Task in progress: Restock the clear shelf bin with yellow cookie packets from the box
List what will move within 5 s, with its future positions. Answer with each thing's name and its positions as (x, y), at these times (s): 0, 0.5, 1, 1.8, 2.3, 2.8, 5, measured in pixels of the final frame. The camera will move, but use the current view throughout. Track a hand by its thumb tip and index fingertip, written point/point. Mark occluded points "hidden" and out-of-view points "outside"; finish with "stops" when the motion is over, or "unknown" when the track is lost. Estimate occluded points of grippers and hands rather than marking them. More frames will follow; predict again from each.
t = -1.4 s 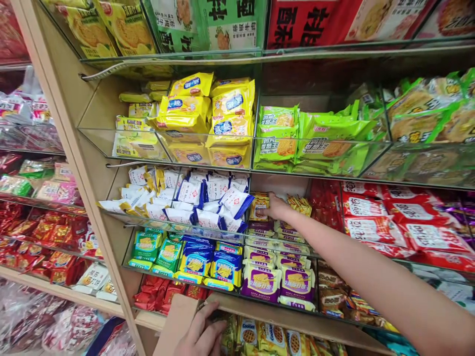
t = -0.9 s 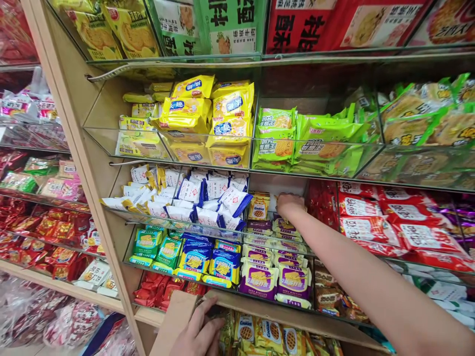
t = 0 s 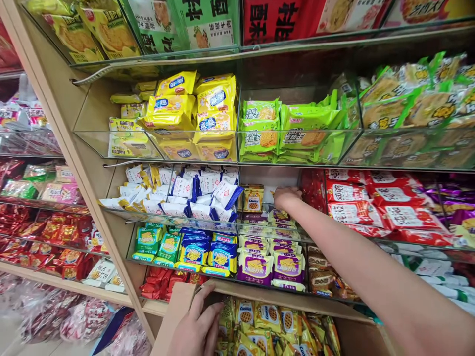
bunch of yellow cookie packets: (282, 212) (282, 210) (298, 240) (284, 327) hidden hidden hidden
yellow cookie packet: hidden hidden hidden hidden (290, 218) (252, 203) (248, 203)
left hand: (215, 317)/(224, 305) (222, 307)/(231, 290) (278, 261)/(254, 224) outside/(277, 325) unknown
right hand: (280, 205)/(281, 193) (277, 205)/(276, 192) (297, 242)/(282, 213) (294, 305)/(284, 298) (298, 215)/(291, 220) (252, 198)/(256, 194) (243, 211)/(246, 195)

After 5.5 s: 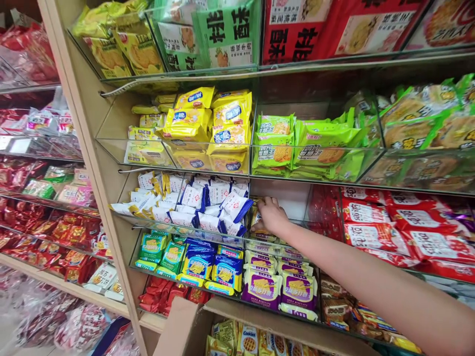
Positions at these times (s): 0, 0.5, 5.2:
right hand: (251, 227)/(258, 210) (297, 324)/(296, 287) (256, 230)/(269, 207)

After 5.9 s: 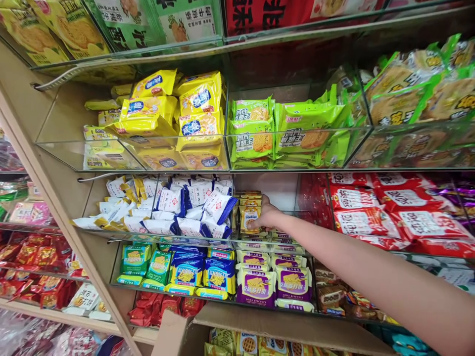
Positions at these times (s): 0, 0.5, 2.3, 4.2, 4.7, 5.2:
left hand: (188, 281)/(195, 282) (198, 287)/(201, 287) unknown
right hand: (247, 230)/(260, 198) (247, 230)/(260, 196) (282, 299)/(279, 273) (249, 220)/(254, 214) (245, 225)/(259, 205) (249, 226)/(264, 201)

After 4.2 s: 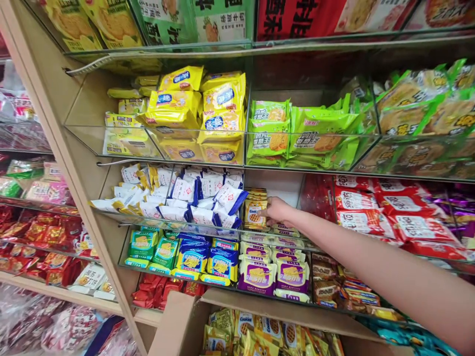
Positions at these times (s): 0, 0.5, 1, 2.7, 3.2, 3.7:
bunch of yellow cookie packets: hidden hidden (262, 332) (257, 215) (257, 215) (260, 217)
right hand: (255, 213)/(260, 208) (250, 217)/(264, 200) (254, 218)/(269, 197) (257, 228)/(264, 200) (252, 225)/(261, 204) (281, 227)/(280, 209)

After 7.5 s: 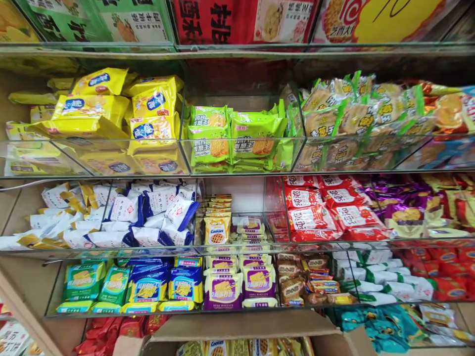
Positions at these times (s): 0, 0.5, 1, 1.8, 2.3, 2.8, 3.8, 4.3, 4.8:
handful of yellow cookie packets: hidden hidden outside (272, 334) (237, 272) (216, 236) stops

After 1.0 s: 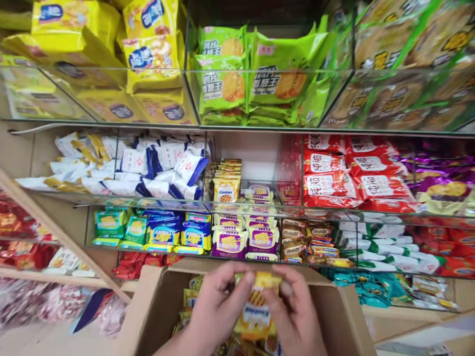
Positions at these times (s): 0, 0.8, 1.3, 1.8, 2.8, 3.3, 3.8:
handful of yellow cookie packets: (256, 305) (268, 278) (240, 228) (221, 196) stops
left hand: (252, 282)/(254, 279) (261, 269)/(249, 258) unknown
right hand: (271, 286)/(271, 265) (275, 274)/(276, 256) unknown

